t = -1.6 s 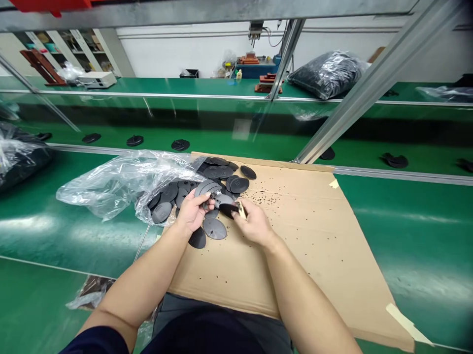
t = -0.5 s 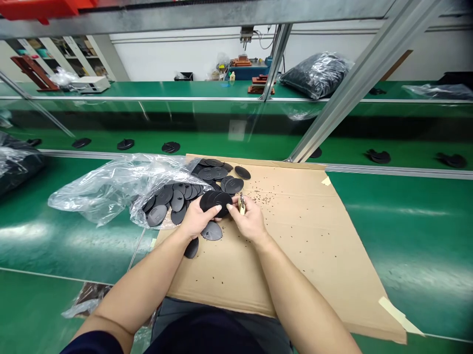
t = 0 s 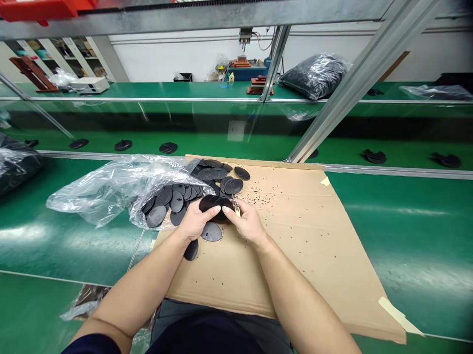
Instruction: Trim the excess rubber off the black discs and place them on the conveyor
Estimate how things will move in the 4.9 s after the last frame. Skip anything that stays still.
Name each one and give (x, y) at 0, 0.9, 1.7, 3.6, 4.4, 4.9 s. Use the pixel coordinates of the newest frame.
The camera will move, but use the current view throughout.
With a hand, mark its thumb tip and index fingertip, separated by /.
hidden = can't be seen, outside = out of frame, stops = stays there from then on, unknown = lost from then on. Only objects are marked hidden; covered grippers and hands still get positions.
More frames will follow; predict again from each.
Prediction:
small cutters with cream handles: (236, 208) (236, 214) (246, 207) hidden (222, 207) (221, 207)
stack of black rubber discs: (216, 206) (215, 204) (211, 198) (204, 149) stops
stack of black rubber discs: hidden hidden hidden (248, 143) (201, 192) (199, 192)
left hand: (220, 207)/(220, 202) (217, 202)/(217, 194) (216, 194)/(212, 186) (250, 146)/(242, 139) (204, 196)/(203, 188) (204, 197)/(202, 190)
right hand: (224, 208)/(227, 209) (224, 212)/(221, 206) (235, 203)/(234, 198) unknown

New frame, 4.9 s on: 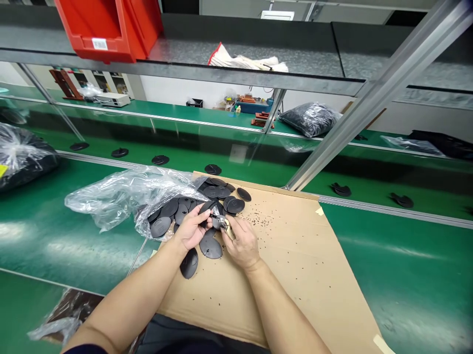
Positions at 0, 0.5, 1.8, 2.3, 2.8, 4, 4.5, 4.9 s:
small cutters with cream handles: (225, 224) (226, 226) (228, 231) (219, 233) (218, 232) (204, 252) (245, 226) (253, 224)
stack of black rubber discs: (206, 207) (206, 209) (206, 213) (206, 219) (205, 220) (194, 212) (206, 210) (217, 212)
black oval rubber disc: (211, 247) (211, 247) (211, 247) (211, 247) (211, 247) (208, 239) (228, 232) (234, 225)
left hand: (211, 213)/(208, 206) (210, 213)/(208, 207) (208, 209)/(208, 202) (213, 212)/(214, 209) (212, 211)/(213, 208) (199, 208)/(205, 205) (208, 207)/(203, 205) (216, 214)/(211, 214)
right hand: (224, 229)/(224, 215) (226, 228)/(224, 216) (225, 232)/(222, 220) (220, 237)/(216, 222) (221, 235)/(217, 221) (208, 251)/(206, 251) (231, 224)/(233, 224) (242, 218)/(245, 218)

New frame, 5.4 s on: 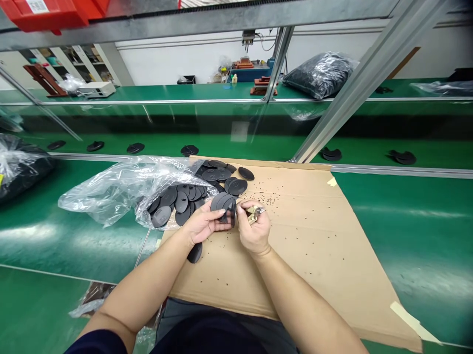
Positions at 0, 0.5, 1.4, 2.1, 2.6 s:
small cutters with cream handles: (255, 213) (244, 208) (241, 209) (243, 209) (239, 218)
left hand: (226, 211)/(224, 202) (223, 208)/(216, 194) (224, 209)/(220, 203) (226, 211)/(222, 204) (220, 206)/(224, 200)
right hand: (240, 208)/(243, 206) (232, 208)/(232, 207) (228, 208)/(228, 205) (227, 209)/(231, 210) (228, 215)/(224, 211)

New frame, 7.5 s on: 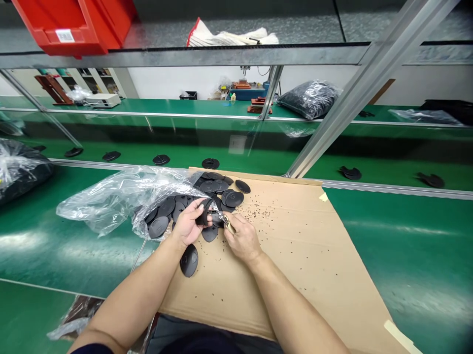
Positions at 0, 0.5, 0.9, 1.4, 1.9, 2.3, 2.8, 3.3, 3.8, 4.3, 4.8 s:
small cutters with cream handles: (227, 222) (228, 224) (220, 232) (217, 235) (215, 236) (218, 233) (223, 219) (222, 225) (243, 217) (239, 218) (238, 221)
stack of black rubber discs: (205, 210) (206, 209) (199, 220) (200, 223) (201, 226) (196, 221) (185, 214) (198, 206) (203, 202) (220, 217) (219, 219)
black oval rubber disc: (221, 218) (221, 218) (221, 218) (221, 218) (221, 218) (221, 218) (217, 219) (215, 217) (230, 214) hidden hidden
left hand: (206, 206)/(206, 199) (200, 200)/(198, 200) (205, 204)/(205, 206) (210, 209)/(210, 210) (211, 210)/(210, 211) (206, 204)/(209, 209) (198, 200)/(202, 209) (196, 195)/(196, 202) (208, 205)/(205, 204) (223, 222)/(222, 214) (222, 221)/(221, 215)
right hand: (229, 226)/(220, 212) (225, 225)/(221, 213) (218, 235)/(213, 219) (216, 238)/(209, 222) (219, 240)/(210, 229) (219, 234)/(211, 225) (220, 226)/(221, 216) (222, 229)/(218, 216) (234, 217)/(233, 213) (228, 218)/(232, 217) (226, 220)/(227, 219)

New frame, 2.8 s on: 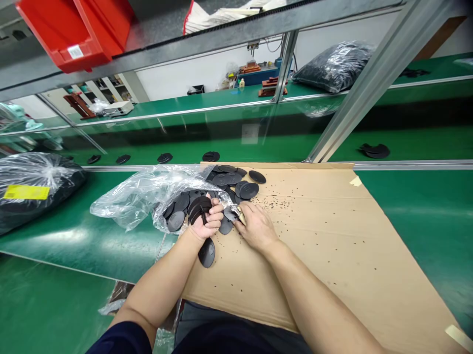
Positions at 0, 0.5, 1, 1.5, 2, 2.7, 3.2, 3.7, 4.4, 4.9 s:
small cutters with cream handles: (238, 212) (237, 218) (258, 209) (254, 210) (252, 213) (252, 217) (250, 223) (268, 209) (275, 209) (274, 209)
stack of black rubber discs: (200, 208) (212, 200) (214, 196) (232, 210) (232, 212) (230, 209) (232, 212) (230, 198) (248, 155) (234, 159)
black oval rubber disc: (231, 212) (230, 210) (244, 207) hidden hidden hidden hidden hidden hidden hidden
left hand: (210, 195)/(214, 203) (207, 190)/(209, 197) (220, 198)/(217, 197) (237, 215)/(236, 207) (235, 214)/(235, 208) (232, 208)/(232, 199) (233, 212)/(238, 206) (232, 197)/(226, 187) (264, 162)/(261, 156) (220, 242)/(217, 215)
right hand: (235, 219)/(236, 209) (238, 222)/(232, 209) (248, 209)/(248, 205) (242, 211)/(246, 209) (240, 213)/(241, 212) (240, 217)/(238, 208) (242, 220)/(236, 216) (256, 205)/(256, 202) (267, 201)/(265, 201) (263, 202)/(262, 202)

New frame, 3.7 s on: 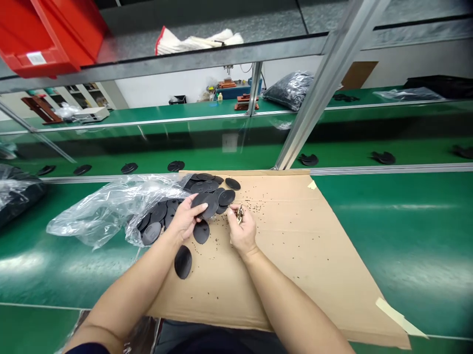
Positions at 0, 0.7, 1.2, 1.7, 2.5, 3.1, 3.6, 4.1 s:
small cutters with cream handles: (239, 213) (246, 213) (244, 213) (241, 212) (239, 213) (238, 213) (185, 272) (186, 266)
clear plastic bag: (113, 208) (113, 208) (113, 208) (113, 208) (109, 202) (105, 194) (130, 195) (144, 171)
stack of black rubber discs: (205, 205) (223, 164) (206, 168) stops
black oval rubber disc: (183, 262) (183, 262) (183, 262) (194, 244) (197, 274) (197, 274) hidden hidden
heap of black rubber discs: (157, 220) (157, 220) (157, 220) (157, 220) (157, 220) (189, 222) stops
left hand: (208, 204)/(202, 194) (237, 170)/(234, 164) (196, 249)/(193, 222) (208, 248)/(204, 222) unknown
right hand: (229, 210)/(229, 207) (238, 206)/(237, 206) (235, 207)/(235, 207) (229, 208)/(231, 206) (228, 209)/(229, 208) (228, 209)/(229, 208) (187, 272)/(183, 266) (189, 268)/(185, 262)

